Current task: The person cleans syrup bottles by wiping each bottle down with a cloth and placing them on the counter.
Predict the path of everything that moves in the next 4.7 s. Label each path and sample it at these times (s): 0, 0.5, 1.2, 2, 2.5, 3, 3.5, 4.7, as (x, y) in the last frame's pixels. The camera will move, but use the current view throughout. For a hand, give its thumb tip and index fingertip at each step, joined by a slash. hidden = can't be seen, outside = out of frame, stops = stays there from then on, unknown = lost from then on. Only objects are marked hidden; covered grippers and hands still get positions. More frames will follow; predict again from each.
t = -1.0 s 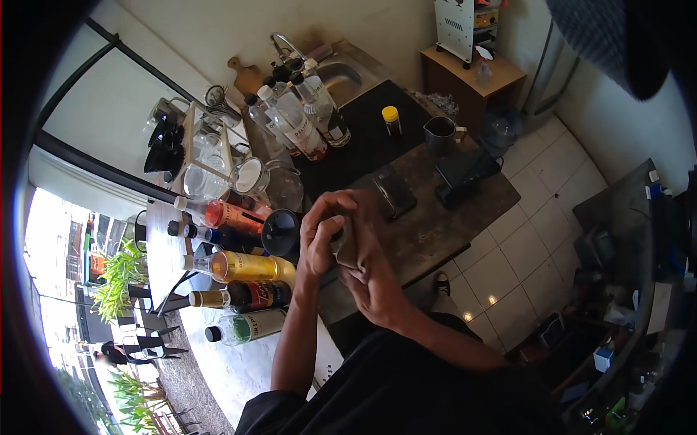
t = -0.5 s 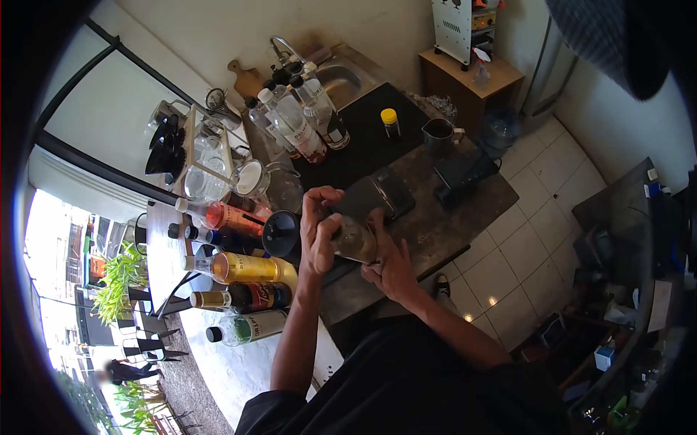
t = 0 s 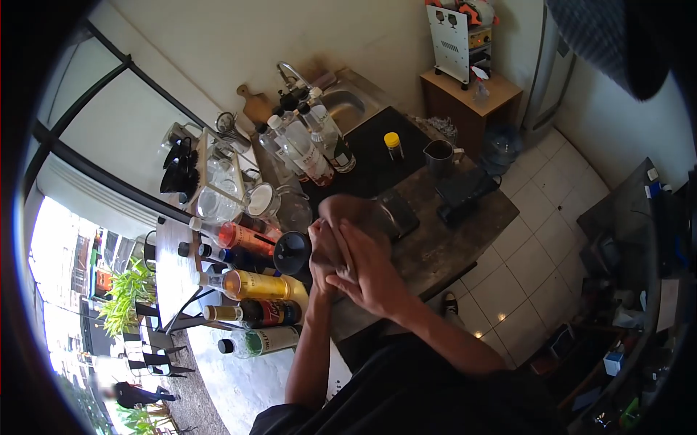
clear syrup bottle with black cap: (335, 248) (346, 250) (360, 266) (355, 264) (349, 257) (357, 264) (356, 258) (350, 267)
brown cloth: (351, 221) (356, 237) (388, 265) (386, 275) (367, 262) (380, 270) (379, 265) (365, 270)
left hand: (311, 233)/(333, 230) (306, 238)/(326, 214) (328, 238)/(348, 247) (344, 254)/(355, 226) (343, 254)/(339, 193) (330, 245)/(345, 244) (332, 245)/(331, 216) (300, 271)/(332, 234)
right hand: (339, 274)/(350, 228) (351, 242)/(347, 225) (389, 262)/(383, 246) (376, 289)/(383, 248) (355, 292)/(357, 236) (372, 290)/(368, 246) (371, 280)/(366, 233) (365, 292)/(357, 247)

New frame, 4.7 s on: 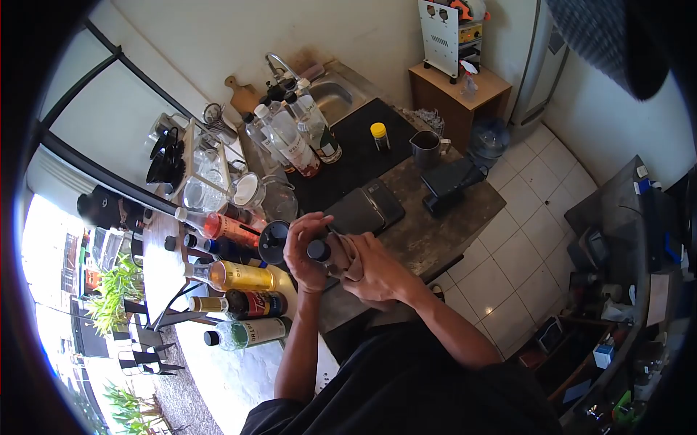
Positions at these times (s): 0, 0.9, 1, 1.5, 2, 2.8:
brown cloth: (351, 259) (300, 266) (298, 255) (337, 261) (362, 260) (377, 259)
left hand: (284, 258)/(317, 221) (364, 266)/(336, 240) (359, 262)/(330, 237) (354, 266)/(338, 240) (342, 259)/(310, 236) (351, 248)/(314, 229)
right hand: (350, 280)/(342, 235) (311, 271)/(304, 239) (308, 259)/(304, 236) (343, 260)/(328, 222) (365, 277)/(354, 233) (371, 249)/(363, 235)

